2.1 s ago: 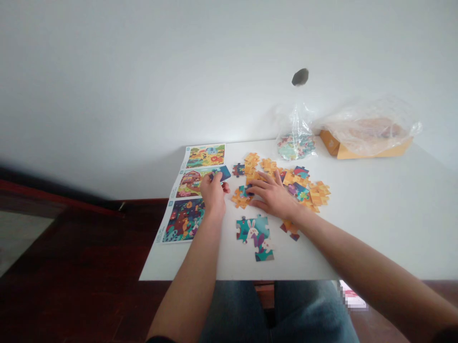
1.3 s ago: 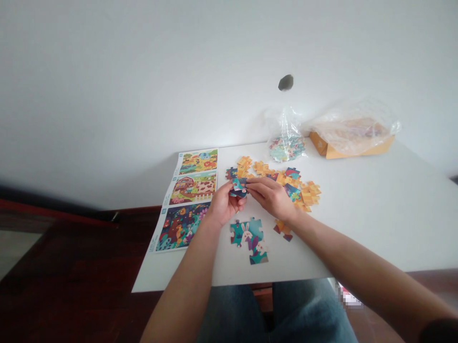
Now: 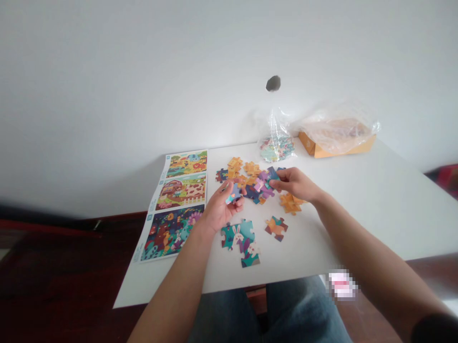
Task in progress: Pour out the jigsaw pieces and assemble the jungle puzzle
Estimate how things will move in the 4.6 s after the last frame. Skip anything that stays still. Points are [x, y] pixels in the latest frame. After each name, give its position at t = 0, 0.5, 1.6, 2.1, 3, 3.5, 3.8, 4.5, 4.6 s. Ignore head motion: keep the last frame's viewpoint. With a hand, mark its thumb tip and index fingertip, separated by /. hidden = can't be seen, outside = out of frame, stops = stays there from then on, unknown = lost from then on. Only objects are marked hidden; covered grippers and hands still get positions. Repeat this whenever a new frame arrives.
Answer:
stack of colorful puzzle pieces: [234, 193] [231, 189] [223, 191] [244, 199] [238, 196] [219, 194] [230, 197] stops
purple and pink puzzle piece: [265, 183] [252, 198] [223, 191] hidden hidden hidden hidden hidden hidden
navy edge puzzle piece: [252, 193] [252, 193] [252, 193] hidden hidden [251, 193] [247, 189] [233, 197] [234, 198]
left hand: [234, 183]/[240, 182] [232, 182]/[229, 183] [224, 188]/[224, 177] [248, 196]/[254, 193] [246, 191]/[243, 188] [228, 186]/[219, 180] [238, 184]/[234, 185] stops
right hand: [270, 184]/[279, 191] [254, 200]/[264, 201] [258, 206]/[248, 180] [257, 201]/[250, 187] [251, 188]/[260, 196] [251, 202]/[247, 182] [247, 202]/[246, 179] [263, 188]/[260, 171] [261, 188]/[259, 168]

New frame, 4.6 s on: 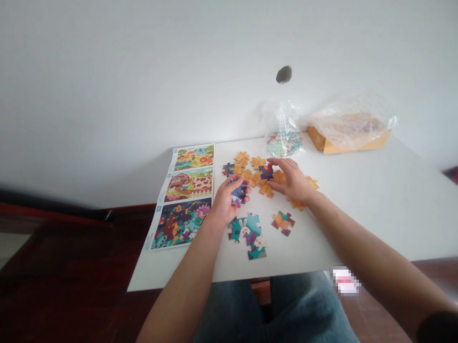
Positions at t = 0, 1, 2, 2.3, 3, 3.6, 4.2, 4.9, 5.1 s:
stack of colorful puzzle pieces: [240, 192] [240, 193] [251, 196] [249, 197] [225, 186] [225, 188] [240, 193] [208, 179] [208, 179]
dark purple puzzle piece: [266, 171] [241, 191] hidden hidden hidden hidden hidden hidden hidden
teal and red puzzle piece: [290, 170] [290, 170] [261, 194] [252, 194] [226, 186] [226, 186] hidden hidden hidden
teal puzzle piece with yellow stripes: hidden hidden hidden hidden hidden [273, 174] [261, 187] [250, 196] [252, 198]
left hand: [246, 181]/[241, 178] [248, 183]/[244, 178] [257, 187]/[256, 184] [256, 193]/[257, 181] [231, 177]/[223, 175] [232, 179]/[223, 175] [248, 185]/[244, 181] [215, 173]/[207, 170] [216, 175]/[206, 169]
right hand: [268, 183]/[266, 162] [301, 159]/[295, 150] [263, 186]/[265, 184] [279, 171]/[281, 172] [282, 186]/[281, 167] [279, 178]/[274, 177] [274, 188]/[269, 189] [259, 198]/[251, 193] [264, 198]/[261, 183]

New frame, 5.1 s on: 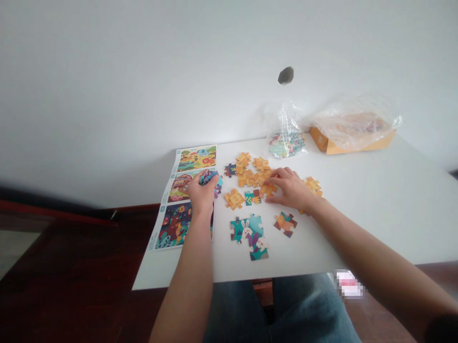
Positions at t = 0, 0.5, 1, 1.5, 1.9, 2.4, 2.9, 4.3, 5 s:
teal puzzle piece with yellow stripes: [253, 197] [253, 197] [253, 197] hidden hidden hidden hidden [262, 205] [267, 217]
blue leaf-patterned puzzle piece: hidden hidden hidden hidden hidden [288, 174] [265, 193] [244, 185] [249, 193]
left hand: [218, 176]/[209, 170] [221, 176]/[213, 168] [262, 213]/[261, 197] [243, 184]/[245, 188] [251, 189]/[252, 196] [265, 206]/[262, 195] [261, 195]/[259, 181] [239, 182]/[238, 175] [245, 190]/[249, 184]
right hand: [266, 199]/[263, 184] [271, 197]/[267, 190] [271, 191]/[268, 188] [272, 201]/[267, 185] [274, 196]/[268, 193] [288, 163]/[283, 162] [263, 181]/[262, 178] [268, 216]/[265, 209] [276, 184]/[278, 190]

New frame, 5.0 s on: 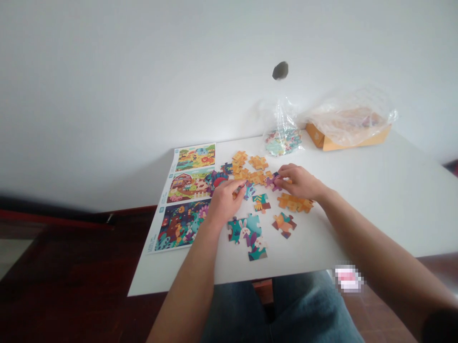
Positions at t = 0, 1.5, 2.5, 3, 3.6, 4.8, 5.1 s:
blue leaf-patterned puzzle piece: [248, 191] [250, 205] stops
pink flower puzzle piece: [273, 181] [270, 195] stops
maroon patterned puzzle piece: hidden [271, 172] [277, 183] stops
dark puzzle piece with orange flower: hidden [258, 163] [260, 168] [270, 181] [271, 183] hidden hidden
blue and orange puzzle piece: hidden hidden hidden hidden [249, 191] [239, 182] [241, 183]
left hand: [244, 188]/[248, 182] [256, 189]/[256, 180] [256, 191]/[256, 181] [249, 180]/[253, 177] [255, 196]/[252, 185] [236, 170]/[238, 176] [242, 174]/[241, 176]
right hand: [275, 181]/[277, 187] [277, 166]/[278, 174] [266, 162]/[265, 168] [272, 179]/[276, 176] [267, 162]/[267, 167] [256, 176]/[252, 166] [254, 176]/[255, 164]

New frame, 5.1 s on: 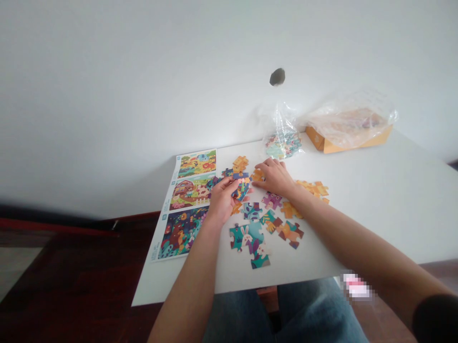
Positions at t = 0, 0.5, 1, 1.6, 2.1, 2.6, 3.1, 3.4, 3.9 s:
blue and orange puzzle piece: [242, 189] [249, 189] [249, 196] [244, 203] stops
dark navy puzzle piece: [258, 176] [256, 167] [267, 177] stops
teal and white puzzle piece: hidden hidden hidden hidden hidden [249, 173] [238, 176] [226, 170] [221, 169]
left hand: [242, 180]/[242, 181] [252, 188]/[250, 185] [253, 191]/[254, 185] [231, 186]/[228, 177] [231, 187]/[229, 178] [235, 187]/[231, 178] [244, 182]/[243, 185] [233, 177]/[230, 178] [229, 178]/[224, 180]
right hand: [255, 181]/[256, 168] [262, 163]/[261, 168] [273, 165]/[270, 166] [239, 188]/[230, 168] [240, 184]/[242, 177] [251, 169]/[246, 166] [241, 167]/[241, 175] [244, 177]/[244, 167] [249, 178]/[244, 172]

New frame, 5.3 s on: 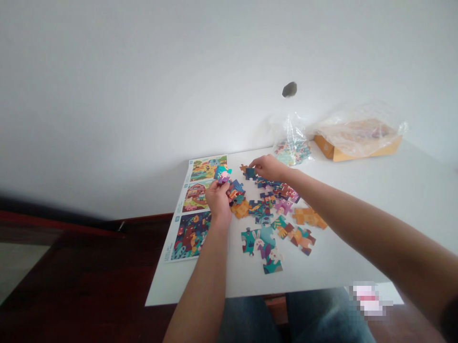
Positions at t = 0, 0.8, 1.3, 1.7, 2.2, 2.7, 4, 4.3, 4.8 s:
teal and white puzzle piece: [223, 174] [245, 176] [250, 178] stops
brown puzzle piece: hidden [313, 197] [312, 197] [307, 184] [307, 191] stops
green and brown puzzle piece: hidden hidden hidden [338, 213] [338, 213] [338, 213] [354, 209] [351, 214] [351, 214]
left hand: [230, 182]/[228, 182] [252, 184]/[241, 173] [253, 188]/[255, 180] [258, 191]/[262, 188] [264, 197]/[270, 194] stops
right hand: [258, 170]/[250, 169] [320, 201]/[308, 192] [312, 203]/[307, 189] [311, 188]/[309, 189] [327, 199]/[329, 192] [325, 202]/[332, 189] [349, 219]/[351, 211] [336, 202]/[344, 196] [326, 196]/[323, 187]

